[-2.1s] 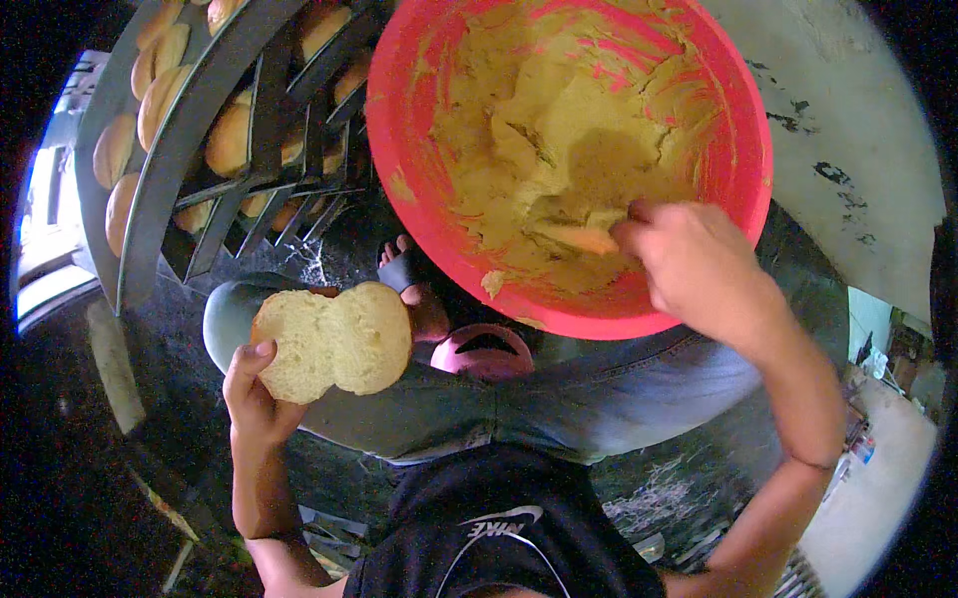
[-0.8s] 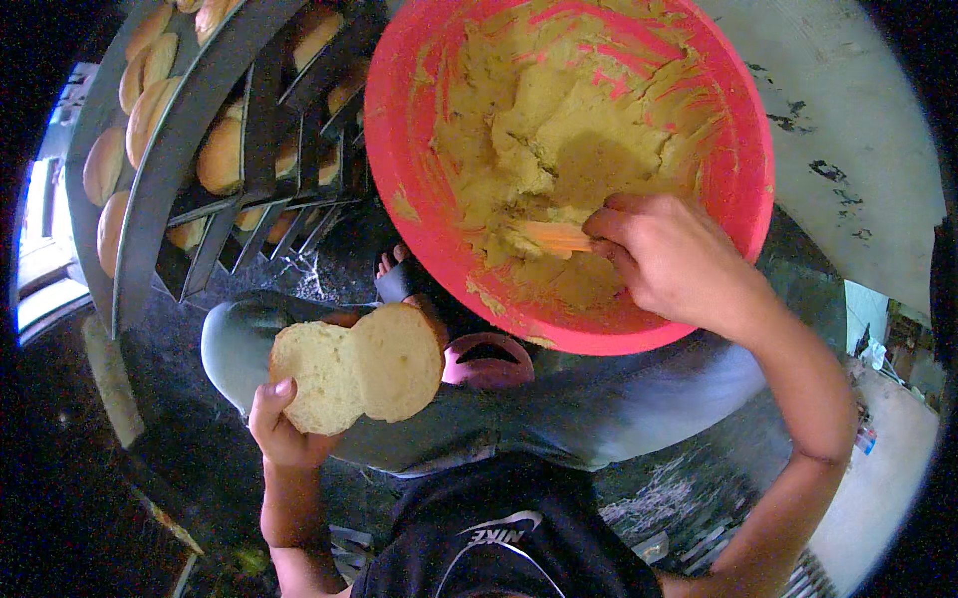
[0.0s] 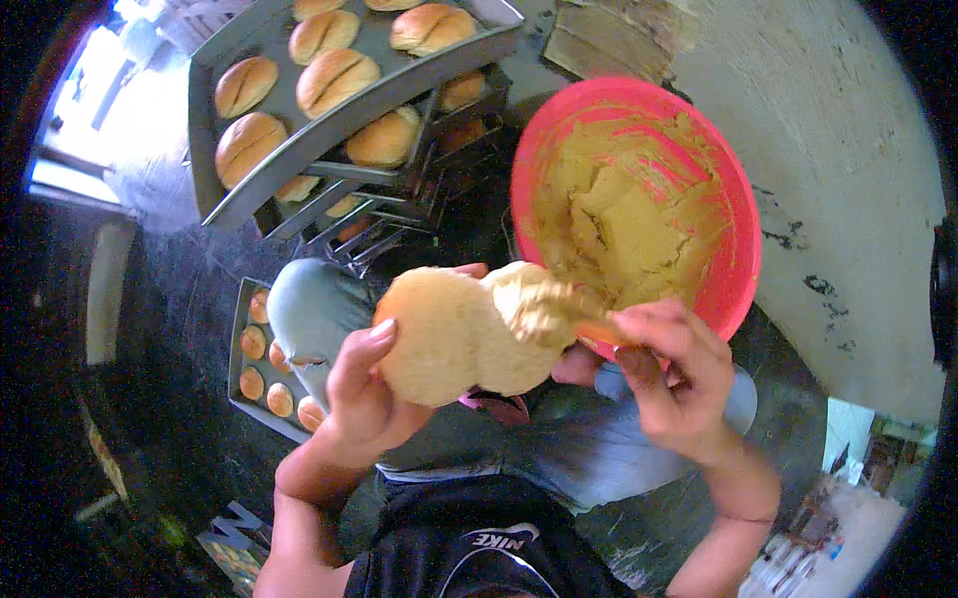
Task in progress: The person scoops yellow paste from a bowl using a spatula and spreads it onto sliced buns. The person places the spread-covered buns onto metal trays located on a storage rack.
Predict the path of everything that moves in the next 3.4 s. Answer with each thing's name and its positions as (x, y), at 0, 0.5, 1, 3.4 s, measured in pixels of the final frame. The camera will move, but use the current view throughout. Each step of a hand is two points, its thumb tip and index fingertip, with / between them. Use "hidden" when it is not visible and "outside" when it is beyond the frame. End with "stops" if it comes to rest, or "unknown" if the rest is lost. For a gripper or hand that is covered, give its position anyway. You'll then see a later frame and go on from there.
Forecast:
orange spatula: (587, 324) (675, 306) (622, 301) (651, 276)
sliced golden bun: (467, 332) (433, 350) (481, 327) hidden
sliced golden bun: (317, 6) (317, 6) (317, 6) (302, 133)
left hand: (388, 320)/(471, 271) (296, 310)/(433, 262) (507, 373)/(495, 246) (273, 133)/(252, 66)
right hand: (623, 353)/(618, 319) (678, 345)/(676, 326) (629, 346)/(573, 301) (690, 290)/(688, 285)

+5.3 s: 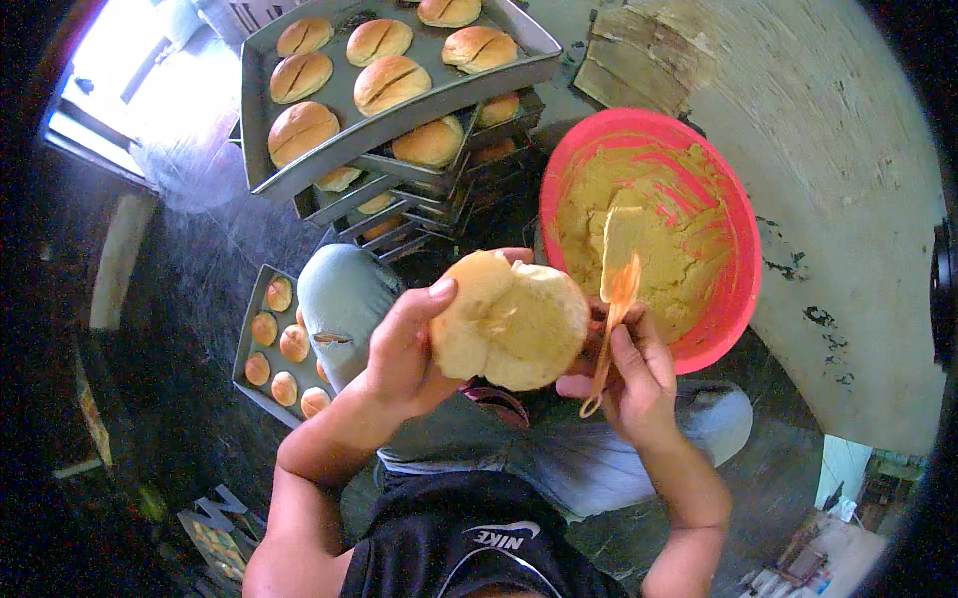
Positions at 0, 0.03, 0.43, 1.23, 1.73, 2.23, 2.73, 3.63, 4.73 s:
orange spatula: (618, 296) (622, 293) (690, 267) (748, 285) (750, 290) (766, 275) (658, 301) (654, 334) (602, 340)
sliced golden bun: (506, 321) (514, 318) (404, 125) (368, 15) stops
sliced golden bun: hidden hidden outside outside outside outside (462, 325) (475, 325) (483, 306)
left hand: (450, 269)/(528, 260) (472, 286)/(524, 254) (444, 167)/(416, 69) outside outside outside (403, 286)/(425, 287) (433, 304)/(459, 301) (423, 282)/(494, 256)
right hand: (621, 329)/(608, 316) (620, 327)/(606, 315) (681, 295)/(658, 272) (740, 306)/(739, 286) (744, 313)/(737, 287) (761, 290)/(755, 265) (696, 320)/(692, 318) (697, 348)/(695, 344) (648, 376)/(630, 336)

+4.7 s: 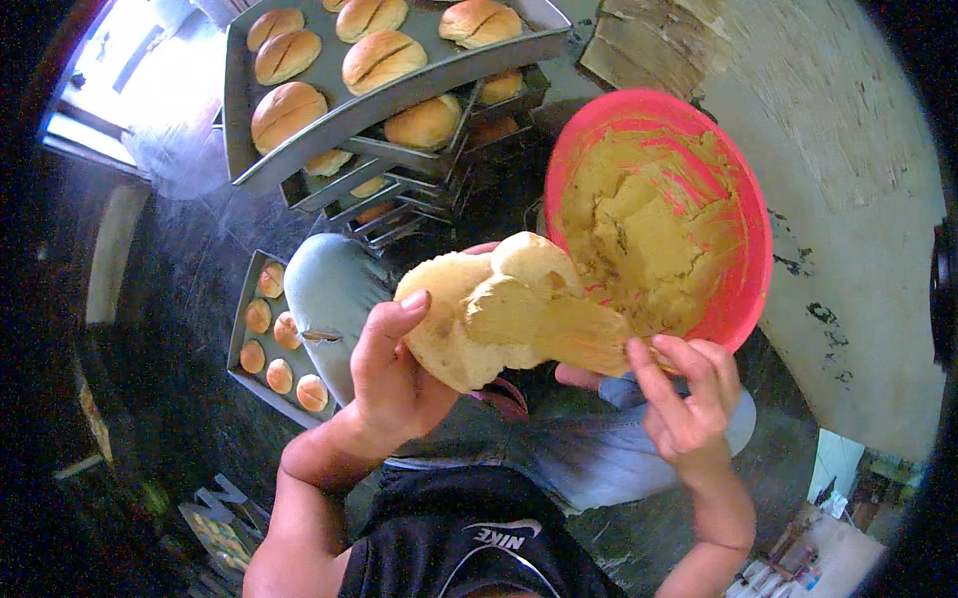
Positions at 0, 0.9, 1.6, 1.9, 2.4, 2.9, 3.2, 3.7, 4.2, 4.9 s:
orange spatula: (614, 344) (740, 281) (771, 289) (761, 273) (781, 273) (783, 249) (769, 252) (784, 296) (795, 318) (791, 326)
sliced golden bun: (275, 27) (275, 27) (275, 27) (268, 31) (151, 291) (250, 393) (265, 394) stops
sliced golden bun: outside outside outside outside (173, 242) (240, 348) (251, 351) stops
sliced golden bun: (488, 311) (477, 11) outside outside (185, 179) (225, 317) (231, 321) (239, 314) stops
metal baking tray of buns: (374, 37) (374, 37) (374, 37) (363, 27) (198, 300) (269, 346) (281, 344) (284, 333) stops
left hand: (421, 288)/(501, 253) (503, 49)/outside (293, 24)/(237, 16) (266, 122)/(277, 130) (195, 401)/(212, 401) (322, 390)/(337, 394) (340, 387)/(351, 390) (373, 371)/(385, 363) (427, 119)/(441, 92) (381, 110)/(392, 94)
right hand: (660, 383)/(644, 342) (739, 307)/(709, 255) (764, 309)/(748, 288) (767, 296)/(749, 270) (780, 290)/(763, 252) (782, 279)/(767, 231) (775, 274)/(755, 239) (786, 311)/(769, 276) (788, 335)/(769, 323) (791, 349)/(770, 338)

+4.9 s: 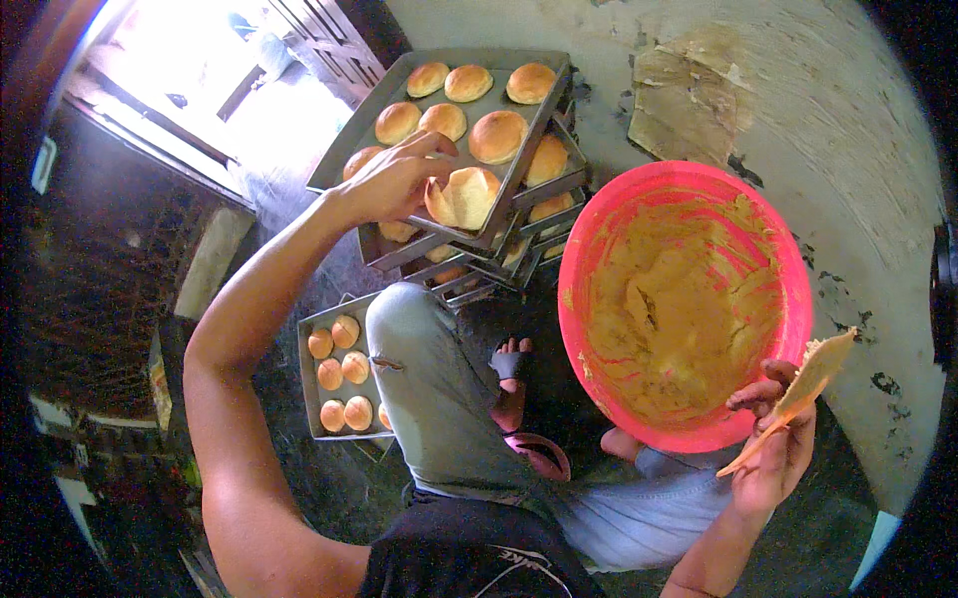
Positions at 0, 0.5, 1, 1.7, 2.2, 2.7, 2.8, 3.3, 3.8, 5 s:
orange spatula: (790, 404) (810, 383) (669, 344) (645, 363) (645, 366) (576, 403) (601, 410) (612, 370) (703, 371) (666, 355)
sliced golden bun: (463, 197) (432, 194) (451, 307) (476, 344) (473, 359) (491, 369) (467, 362) (508, 354) (471, 187) (468, 192)
sliced golden bun: (418, 179) (418, 179) (418, 179) (418, 179) (418, 179) (418, 179) (418, 179) (418, 179) (418, 179) (384, 248)
left hand: (430, 196)/(438, 183) (406, 185)/(401, 181) (405, 276)/(432, 271) (430, 341)/(451, 322) (424, 357)/(466, 329) (424, 346)/(503, 325) (404, 335)/(481, 317) (506, 396)/(518, 309) (468, 190)/(455, 160) (340, 212)/(371, 208)
right hand: (782, 430)/(767, 416) (792, 407)/(782, 395) (696, 375)/(697, 363) (665, 394)/(671, 384) (665, 401)/(667, 391) (624, 443)/(597, 407) (651, 454)/(623, 415) (599, 404)/(595, 382) (701, 391)/(686, 379) (694, 379)/(693, 366)

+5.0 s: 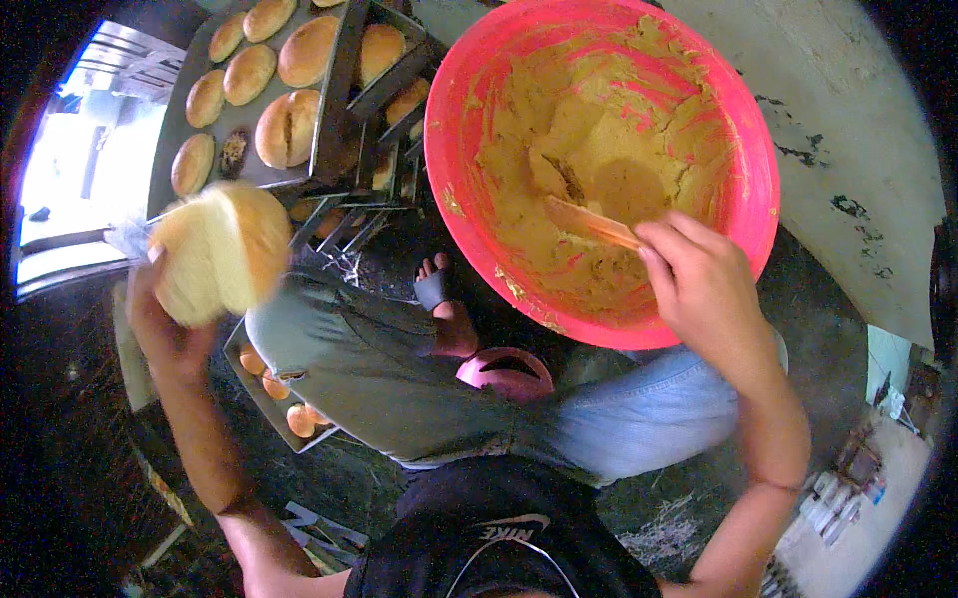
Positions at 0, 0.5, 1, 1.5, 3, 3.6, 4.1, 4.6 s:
orange spatula: (606, 229) (554, 243) (488, 336) (578, 311) (679, 219) (717, 217) (640, 230) (624, 253)
sliced golden bun: (220, 251) (368, 324) (377, 343) (324, 388) (223, 154) stops
sliced golden bun: (192, 164) (192, 164) (192, 164) (192, 164) (197, 173) (145, 189) (405, 338) (418, 334)
left hand: (152, 247)/(188, 216) (318, 325)/(362, 292) (297, 344)/(379, 276) (243, 386)/(313, 317) (190, 159)/(182, 167) (111, 196)/(135, 171) (358, 330)/(390, 300) (384, 324)/(409, 295)
right hand: (654, 250)/(647, 233) (597, 261)/(586, 245) (567, 359)/(516, 326) (655, 352)/(619, 323) (687, 247)/(662, 205) (714, 254)/(699, 228) (692, 251)/(688, 239) (685, 267)/(681, 258)

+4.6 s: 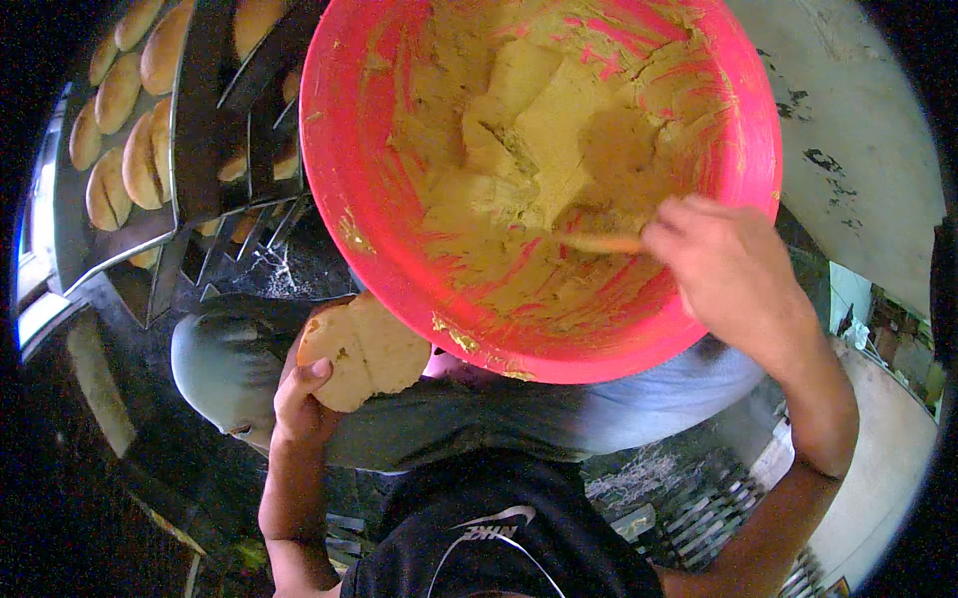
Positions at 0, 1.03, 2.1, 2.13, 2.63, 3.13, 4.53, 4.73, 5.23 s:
orange spatula: (602, 242) (574, 291) (491, 380) (464, 392) (726, 246) (730, 209) (549, 260) (538, 271) (456, 430)
sliced golden bun: (364, 351) (326, 376) (324, 446) (312, 464) (67, 237) (85, 225) stops
sliced golden bun: (87, 135) (87, 135) (87, 135) (87, 135) (87, 135) (98, 130) (317, 374) (291, 385) (303, 510)
left hand: (321, 366)/(345, 308) (260, 419)/(305, 328) (257, 520)/(268, 353) (288, 530)/(267, 349) (80, 233)/(61, 209) (99, 109)/(100, 105) (261, 398)/(294, 335) (239, 418)/(269, 341) (204, 506)/(271, 401)
right hand: (678, 261)/(673, 249) (644, 333)/(645, 306) (491, 445)/(474, 410) (472, 457)/(456, 419) (730, 293)/(688, 244) (738, 243)/(704, 220) (612, 283)/(604, 266) (607, 322)/(598, 294) (596, 440)/(513, 457)

